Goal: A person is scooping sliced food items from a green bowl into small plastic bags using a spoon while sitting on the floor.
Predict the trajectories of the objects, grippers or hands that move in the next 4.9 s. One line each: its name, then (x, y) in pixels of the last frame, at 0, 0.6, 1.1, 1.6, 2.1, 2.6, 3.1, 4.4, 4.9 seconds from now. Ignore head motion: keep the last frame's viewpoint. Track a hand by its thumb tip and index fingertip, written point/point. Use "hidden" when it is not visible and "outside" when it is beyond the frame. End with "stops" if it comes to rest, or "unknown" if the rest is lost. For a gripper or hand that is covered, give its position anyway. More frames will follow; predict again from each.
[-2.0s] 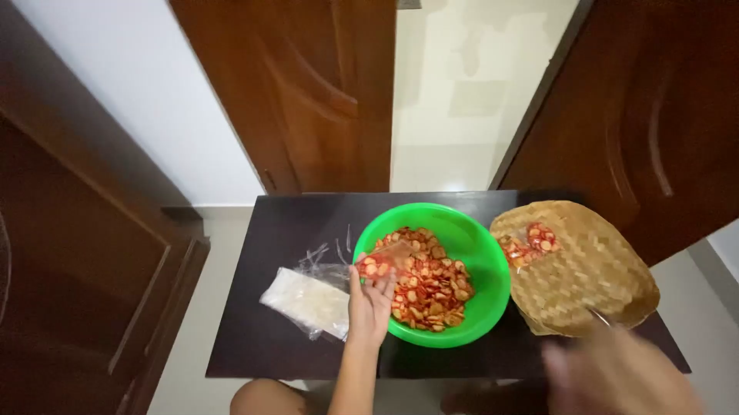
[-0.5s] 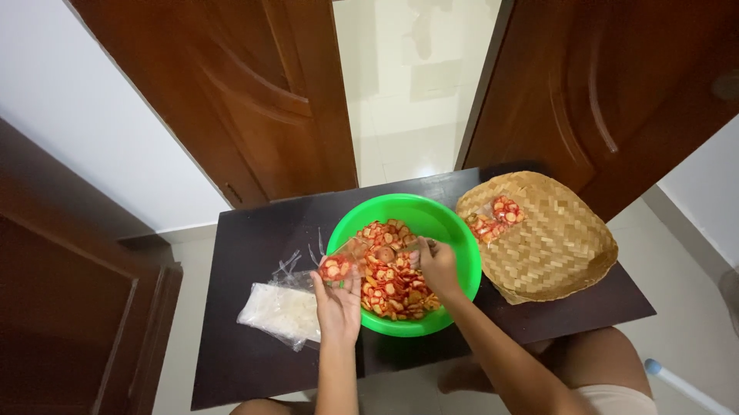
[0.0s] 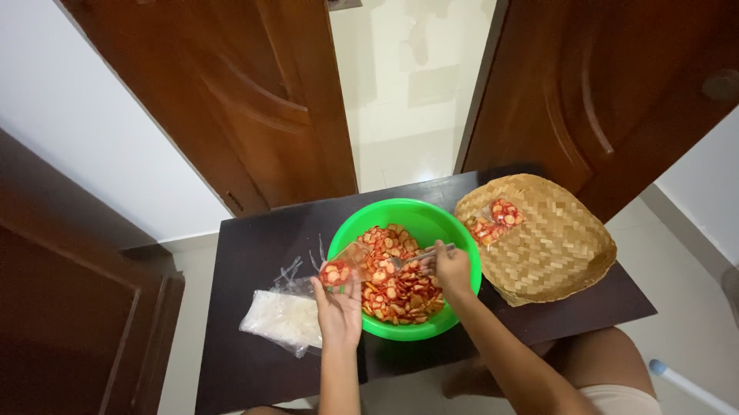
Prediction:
metal spoon: (418, 257) (443, 246) (447, 251) (431, 249) (409, 256) (463, 249) (455, 243) (452, 234) (437, 255)
small clear plastic bag of red-edged slices: (342, 269) (341, 267) (339, 268) (356, 269) (362, 268) (345, 264) (343, 265) (359, 268) (361, 269)
left hand: (312, 279)/(330, 263) (312, 278)/(327, 263) (310, 279)/(325, 263) (327, 277)/(336, 259) (337, 274)/(346, 255) (317, 276)/(336, 270) (315, 276)/(335, 271) (331, 275)/(340, 255) (335, 278)/(342, 257)
right hand: (438, 242)/(426, 253) (469, 224)/(454, 241) (481, 229)/(465, 243) (464, 228)/(454, 238) (433, 257)/(422, 259) (500, 240)/(479, 251) (461, 255)/(460, 247) (470, 228)/(458, 237) (446, 244)/(438, 259)

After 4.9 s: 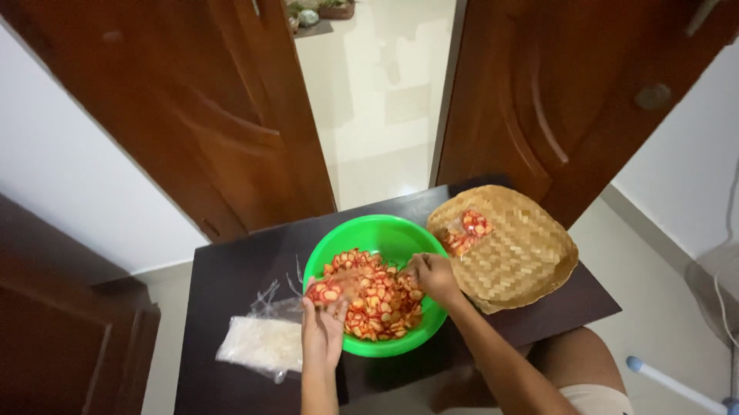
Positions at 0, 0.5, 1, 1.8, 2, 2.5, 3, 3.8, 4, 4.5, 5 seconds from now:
metal spoon: (408, 269) (411, 263) (416, 260) (418, 257) (416, 254) (411, 263) (408, 265) (407, 264) (411, 259) (413, 253) (385, 272)
small clear plastic bag of red-edged slices: (333, 288) (330, 288) (323, 280) (334, 279) (334, 276) (332, 271) (334, 270) (336, 270) (336, 268) (343, 271) (350, 272)
left hand: (306, 299)/(313, 278) (306, 301)/(314, 283) (299, 294)/(313, 281) (311, 294)/(323, 282) (312, 291)/(306, 276) (308, 282)/(309, 270) (308, 282)/(310, 269) (309, 281)/(310, 268) (310, 281)/(310, 269) (311, 277)/(315, 262) (324, 277)/(329, 260)
right hand: (415, 257)/(409, 273) (425, 250)/(417, 263) (428, 246)/(421, 261) (434, 244)/(424, 258) (435, 244)/(426, 253) (423, 247)/(417, 266) (425, 245)/(416, 260) (425, 241)/(414, 255) (436, 237)/(425, 248) (450, 232)/(432, 240) (405, 265)/(394, 270)

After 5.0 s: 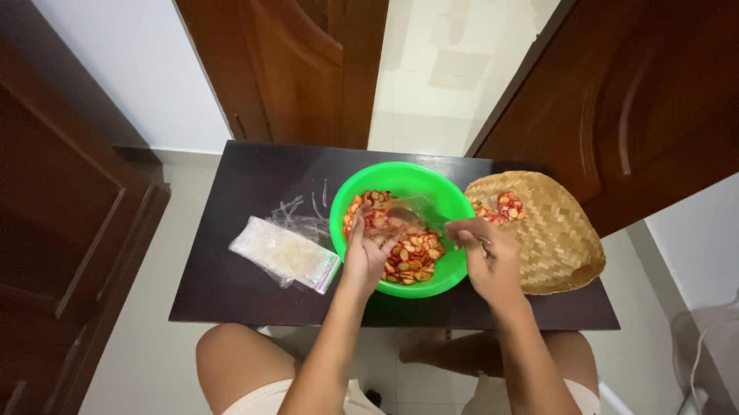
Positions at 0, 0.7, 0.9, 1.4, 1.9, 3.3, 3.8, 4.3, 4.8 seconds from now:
metal spoon: (436, 227) (487, 217) (473, 221) (429, 239) (445, 240) (437, 244) (443, 252) (454, 248) (459, 246)
small clear plastic bag of red-edged slices: (387, 219) (375, 217) (360, 214) (367, 215) (366, 218) (376, 216) (396, 207) (368, 213) (370, 217)
left hand: (361, 215)/(368, 200) (343, 215)/(349, 201) (331, 213)/(336, 199) (335, 217)/(340, 203) (338, 220)/(340, 207) (342, 217)/(348, 206) (366, 212)/(358, 194) (335, 216)/(351, 220) (355, 226)/(376, 210)
right hand: (460, 227)/(446, 228) (545, 220)/(515, 216) (506, 217)/(487, 223) (442, 238)/(430, 238) (474, 237)/(455, 240) (481, 236)/(457, 242) (483, 249)/(463, 252) (494, 240)/(473, 245) (499, 238)/(477, 242)

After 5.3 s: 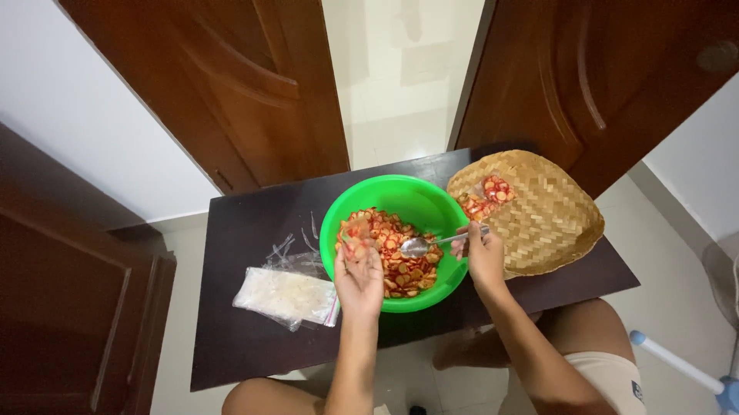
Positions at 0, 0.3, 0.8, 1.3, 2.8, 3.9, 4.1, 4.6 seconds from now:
metal spoon: (442, 240) (442, 240) (428, 249) (431, 256) (426, 268) (428, 258) (448, 238) (436, 237)
small clear plastic bag of red-edged slices: (354, 237) (351, 233) (339, 230) (341, 231) (360, 242) (360, 243) (366, 243) (377, 247)
left hand: (337, 248)/(345, 239) (341, 246)/(347, 242) (321, 242)/(324, 233) (326, 242)/(328, 234) (337, 251)/(335, 239) (338, 251)/(333, 239) (346, 252)/(337, 237) (354, 252)/(350, 234)
right hand: (477, 223)/(459, 232) (476, 223)/(457, 232) (451, 231)/(438, 241) (455, 232)/(442, 246) (438, 254)/(436, 278) (461, 237)/(445, 250) (487, 226)/(466, 235) (477, 221)/(454, 230)

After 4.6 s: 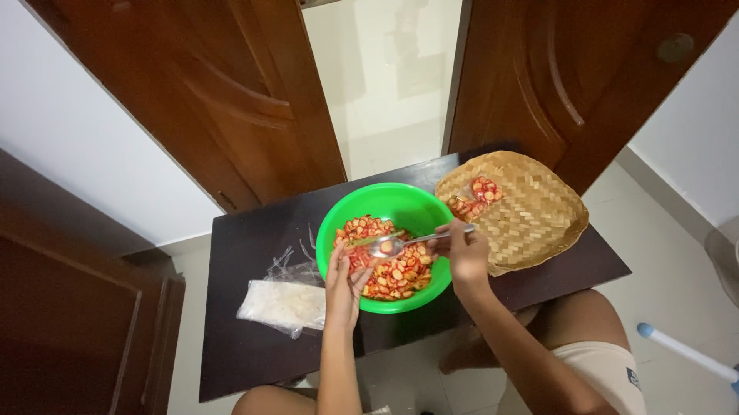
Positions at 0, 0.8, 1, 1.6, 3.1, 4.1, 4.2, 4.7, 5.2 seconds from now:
metal spoon: (419, 239) (416, 237) (416, 234) (450, 213) (434, 233) (415, 244) (411, 250) (428, 245) (441, 224)
small clear plastic bag of red-edged slices: (366, 252) (373, 251) (372, 250) (352, 254) (349, 240) (358, 240) (360, 240) (348, 240) (357, 240)
left hand: (344, 258)/(341, 242) (352, 258)/(349, 243) (352, 257)/(348, 241) (324, 257)/(332, 249) (318, 232)/(333, 230) (330, 232)/(339, 234) (331, 232)/(339, 233) (319, 236)/(329, 241) (318, 237)/(337, 229)
right hand: (456, 221)/(435, 231) (439, 228)/(422, 234) (442, 225)/(424, 232) (497, 203)/(472, 209) (458, 222)/(447, 228) (431, 224)/(423, 237) (425, 232)/(419, 244) (453, 224)/(441, 236) (477, 204)/(463, 213)

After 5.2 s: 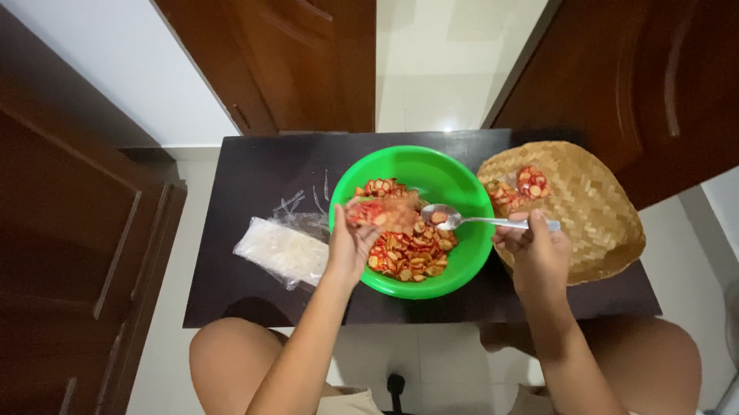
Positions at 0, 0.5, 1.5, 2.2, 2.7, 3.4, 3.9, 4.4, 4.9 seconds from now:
metal spoon: (485, 220) (458, 226) (463, 210) (446, 205) (431, 223) (414, 211) (442, 188) (418, 209) (441, 208)
small clear plastic bag of red-edged slices: (380, 213) (397, 211) (370, 198) stops
left hand: (336, 200)/(359, 195) (367, 211)/(370, 199) (340, 201)/(334, 188) stops
right hand: (539, 209)/(516, 215) (491, 241)/(472, 235) (485, 234)/(484, 215) (457, 213)/(455, 221) (440, 228)/(432, 225) (420, 215)/(418, 211) (456, 195)/(456, 195) (422, 214)/(417, 208) (451, 214)/(447, 207)

